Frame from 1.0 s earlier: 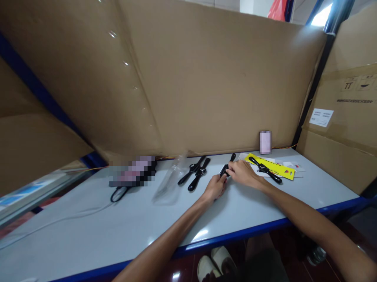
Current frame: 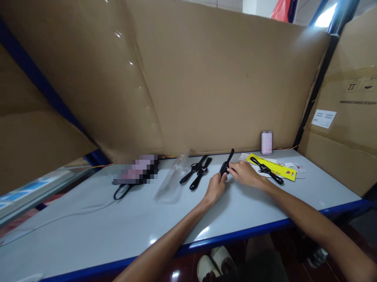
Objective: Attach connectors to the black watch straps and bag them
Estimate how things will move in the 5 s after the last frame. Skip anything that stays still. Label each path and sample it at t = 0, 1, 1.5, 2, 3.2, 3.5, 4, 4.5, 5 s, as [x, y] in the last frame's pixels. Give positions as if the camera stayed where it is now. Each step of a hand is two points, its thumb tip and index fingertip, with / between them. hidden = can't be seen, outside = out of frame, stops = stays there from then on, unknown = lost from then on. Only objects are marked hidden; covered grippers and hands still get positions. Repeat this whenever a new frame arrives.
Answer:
black strap with metal connector: [226, 167] [225, 166] [228, 166] [225, 165] [222, 162] [222, 162] [217, 161] [224, 169] [220, 169]
left hand: [228, 173]/[226, 180] [229, 168]/[225, 179] [232, 169]/[227, 180] [227, 169]/[225, 180] [227, 165]/[225, 175] [224, 163]/[223, 173] [216, 159]/[212, 175] [224, 176]/[221, 180] [214, 174]/[214, 170]
right hand: [229, 169]/[231, 172] [229, 162]/[232, 172] [228, 161]/[227, 168] [230, 159]/[231, 168] [230, 155]/[231, 172] [230, 155]/[231, 169] [229, 156]/[231, 169] [235, 156]/[235, 164] [260, 158]/[263, 158]

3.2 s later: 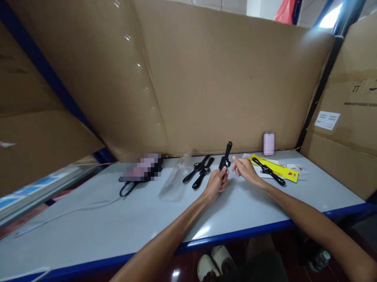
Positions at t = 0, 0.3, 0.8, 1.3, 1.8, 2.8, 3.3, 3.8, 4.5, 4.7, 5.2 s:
black strap with metal connector: [267, 170] [267, 170] [267, 170] [267, 170] [267, 170] [264, 170] [245, 175] [236, 174] [234, 177] stops
left hand: [230, 165]/[227, 175] [227, 163]/[225, 172] [219, 159]/[215, 175] [226, 176]/[223, 180] [216, 174]/[216, 170] [218, 176]/[218, 170] stops
right hand: [232, 156]/[233, 172] [233, 155]/[233, 169] [232, 156]/[233, 169] [237, 157]/[237, 164] [262, 159]/[265, 159] [257, 163]/[256, 163] [240, 166]/[242, 165] [237, 169]/[238, 161] [238, 169]/[235, 165] [239, 169]/[237, 167] [234, 168]/[233, 169]

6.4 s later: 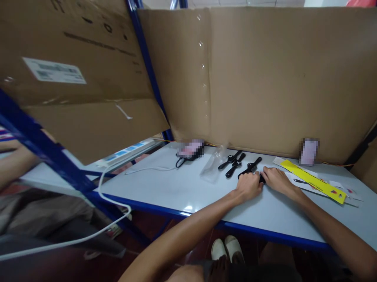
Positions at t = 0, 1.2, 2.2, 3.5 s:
black strap with metal connector: [262, 178] [266, 158] [255, 164] [260, 166]
left hand: [261, 183]/[257, 179] [254, 154]/[257, 161] [262, 169]/[258, 172] [259, 170]/[259, 175]
right hand: [262, 172]/[265, 175] [262, 168]/[263, 171] [259, 169]/[262, 177] [262, 162]/[261, 175]

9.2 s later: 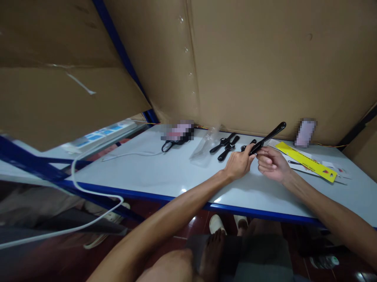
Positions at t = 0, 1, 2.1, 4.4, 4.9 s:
black strap with metal connector: [257, 146] [250, 148] stops
left hand: [257, 154]/[254, 146] [250, 144]/[251, 156] [248, 148]/[248, 159] unknown
right hand: [257, 146]/[263, 154] [256, 151]/[256, 147] [252, 154]/[253, 148] [254, 153]/[256, 155] [259, 152]/[255, 152]

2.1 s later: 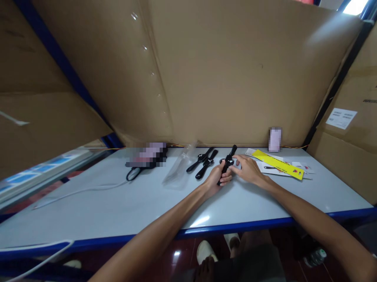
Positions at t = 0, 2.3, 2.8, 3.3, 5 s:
right hand: [230, 166]/[231, 159] [232, 164]/[234, 166] [237, 162]/[234, 163] [235, 163]/[231, 161] [232, 161]/[236, 170]

